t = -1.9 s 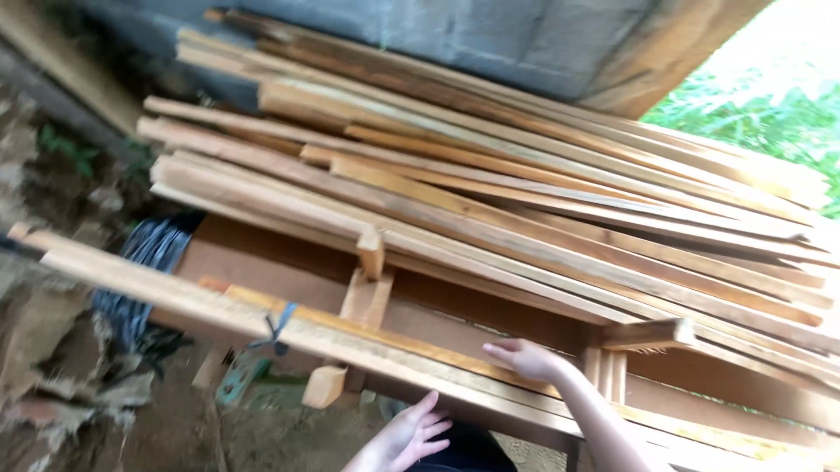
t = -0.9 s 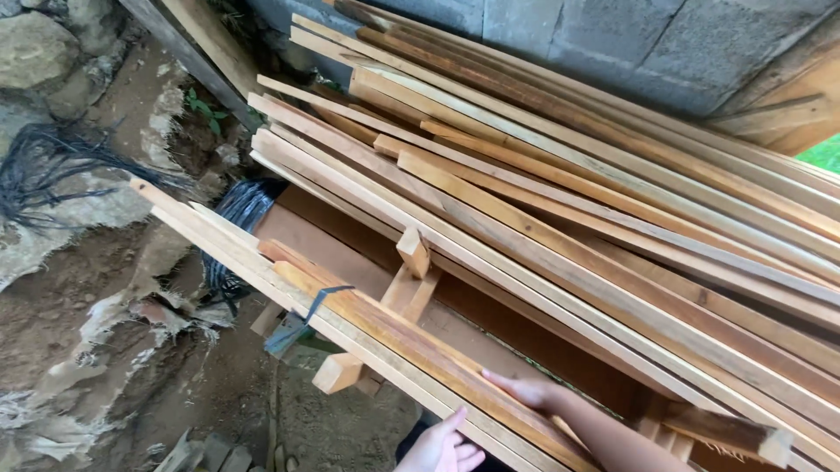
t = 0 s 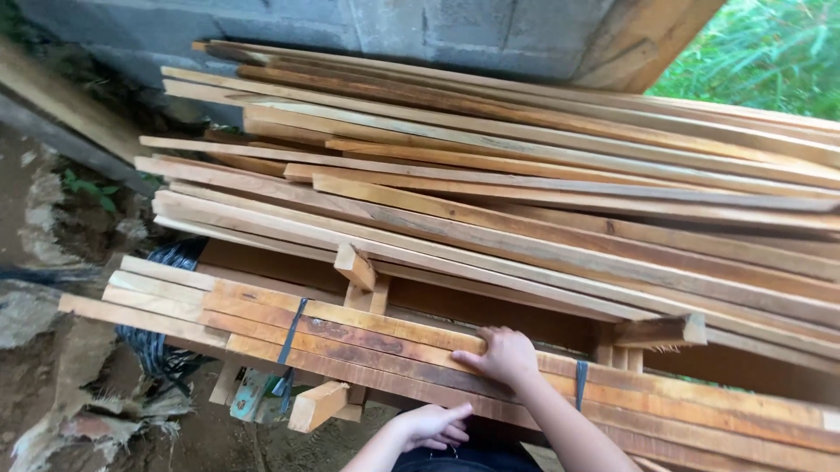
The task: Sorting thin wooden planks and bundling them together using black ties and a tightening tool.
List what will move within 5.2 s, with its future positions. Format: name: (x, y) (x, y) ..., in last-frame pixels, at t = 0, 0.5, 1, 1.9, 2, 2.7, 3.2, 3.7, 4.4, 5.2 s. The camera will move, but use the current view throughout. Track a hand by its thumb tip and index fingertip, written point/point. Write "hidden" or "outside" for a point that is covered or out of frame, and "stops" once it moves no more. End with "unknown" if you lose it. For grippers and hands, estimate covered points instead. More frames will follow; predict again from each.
bundle of thin wooden planks with black ties: (427, 362) (428, 367) (445, 362) (445, 364) (436, 361) (425, 367) (425, 370) (423, 371) (379, 371) (386, 358)
left hand: (469, 406)/(463, 428) (575, 350)/(557, 332) (600, 376)/(578, 363) (494, 420)/(502, 346) (487, 422)/(495, 352) (481, 428)/(495, 372) (414, 389)/(420, 405) (414, 405)/(417, 407) (268, 338)/(270, 350) (270, 346)/(284, 352)
right hand: (454, 354)/(479, 331) (587, 431)/(564, 442) (598, 421)/(570, 408) (528, 359)/(549, 337) (499, 342)/(521, 358) (470, 334)/(488, 350) (457, 327)/(482, 344) (446, 323)/(455, 318) (275, 330)/(303, 305) (312, 334)/(316, 303)

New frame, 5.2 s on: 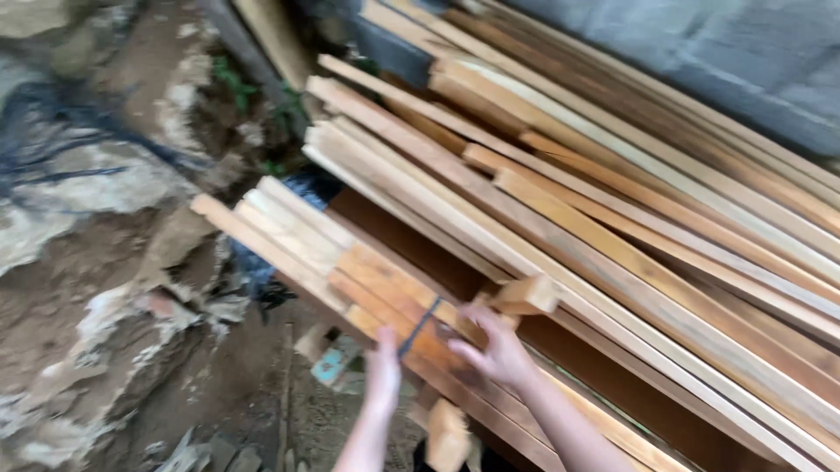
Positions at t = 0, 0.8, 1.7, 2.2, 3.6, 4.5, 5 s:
bundle of thin wooden planks with black ties: (512, 400) (540, 418) (557, 457) outside outside (568, 466) (553, 465)
left hand: (383, 327)/(385, 332) outside/(546, 469) outside outside outside outside/(595, 437) outside/(586, 451)
right hand: (454, 349)/(463, 314) (607, 437)/(611, 418) outside outside outside outside/(642, 470) outside

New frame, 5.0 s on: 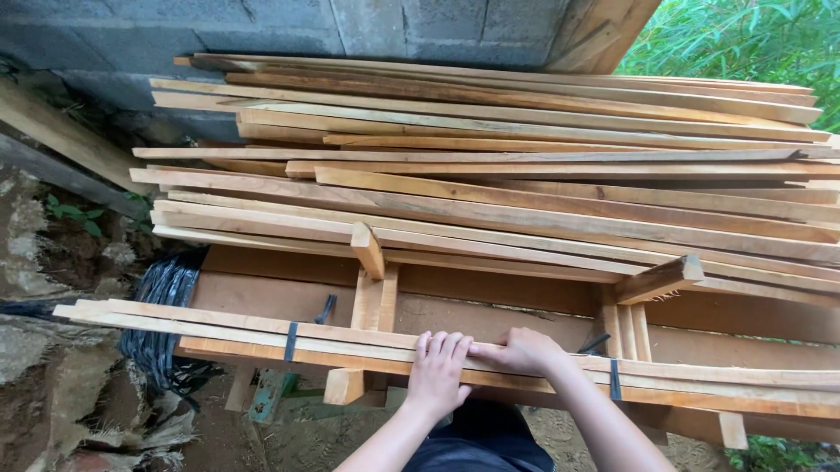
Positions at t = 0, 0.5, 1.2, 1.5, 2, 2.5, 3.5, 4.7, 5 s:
bundle of thin wooden planks with black ties: (450, 361) (438, 362) (424, 371) (432, 348) (436, 339) (443, 335) (469, 343) (456, 336) (453, 333)
left hand: (469, 388)/(466, 336) (429, 393)/(431, 394) (422, 366)/(424, 374) (425, 353)/(438, 367) (417, 362)/(426, 361) (450, 375)/(450, 391) (500, 389)/(521, 310) (521, 391)/(515, 311) (474, 322)/(452, 296)
right hand: (473, 351)/(495, 360) (463, 331)/(477, 347) (448, 340)/(461, 370) (445, 319)/(468, 345) (433, 320)/(473, 321) (480, 346)/(503, 308) (545, 342)/(573, 307) (526, 323)/(528, 303) (453, 306)/(448, 298)

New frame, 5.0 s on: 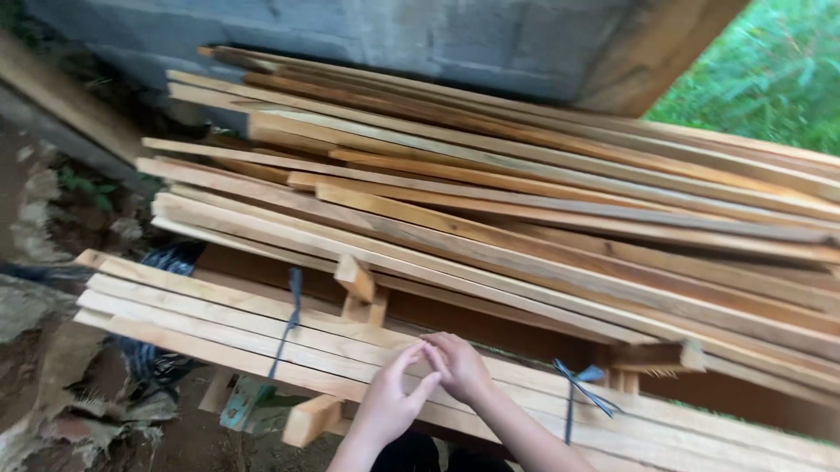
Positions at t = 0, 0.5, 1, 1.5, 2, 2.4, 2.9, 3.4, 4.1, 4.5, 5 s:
bundle of thin wooden planks with black ties: (420, 383) (378, 367) (359, 360) (359, 368) (412, 382) (414, 374) (422, 372) (427, 375) (520, 382) outside outside
left hand: (439, 380)/(424, 345) (255, 336)/(217, 372) (248, 340)/(278, 348) (249, 344)/(270, 359) (365, 443)/(384, 459) (371, 373)/(376, 392) (373, 375)/(376, 388) (377, 378)/(379, 380) (448, 416)/(437, 384) outside/(597, 449) outside
right hand: (426, 351)/(424, 340) (275, 327)/(305, 310) (267, 332)/(295, 337) (264, 316)/(289, 288) (472, 372)/(481, 353) (484, 383)/(499, 352) (486, 378)/(493, 352) (491, 382)/(501, 343) (648, 425)/(635, 339) outside outside

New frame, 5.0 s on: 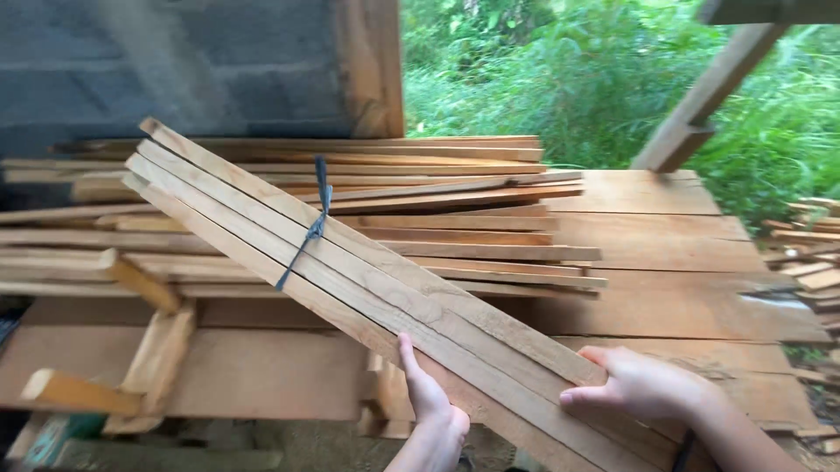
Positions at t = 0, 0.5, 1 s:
bundle of thin wooden planks with black ties: (486, 361) (696, 338) (758, 325)
left hand: (399, 339)/(414, 341) (636, 296)/(640, 305) (707, 270)/(707, 286)
right hand: (565, 399)/(583, 354) (788, 392)/(778, 381) (825, 382)/(814, 392)

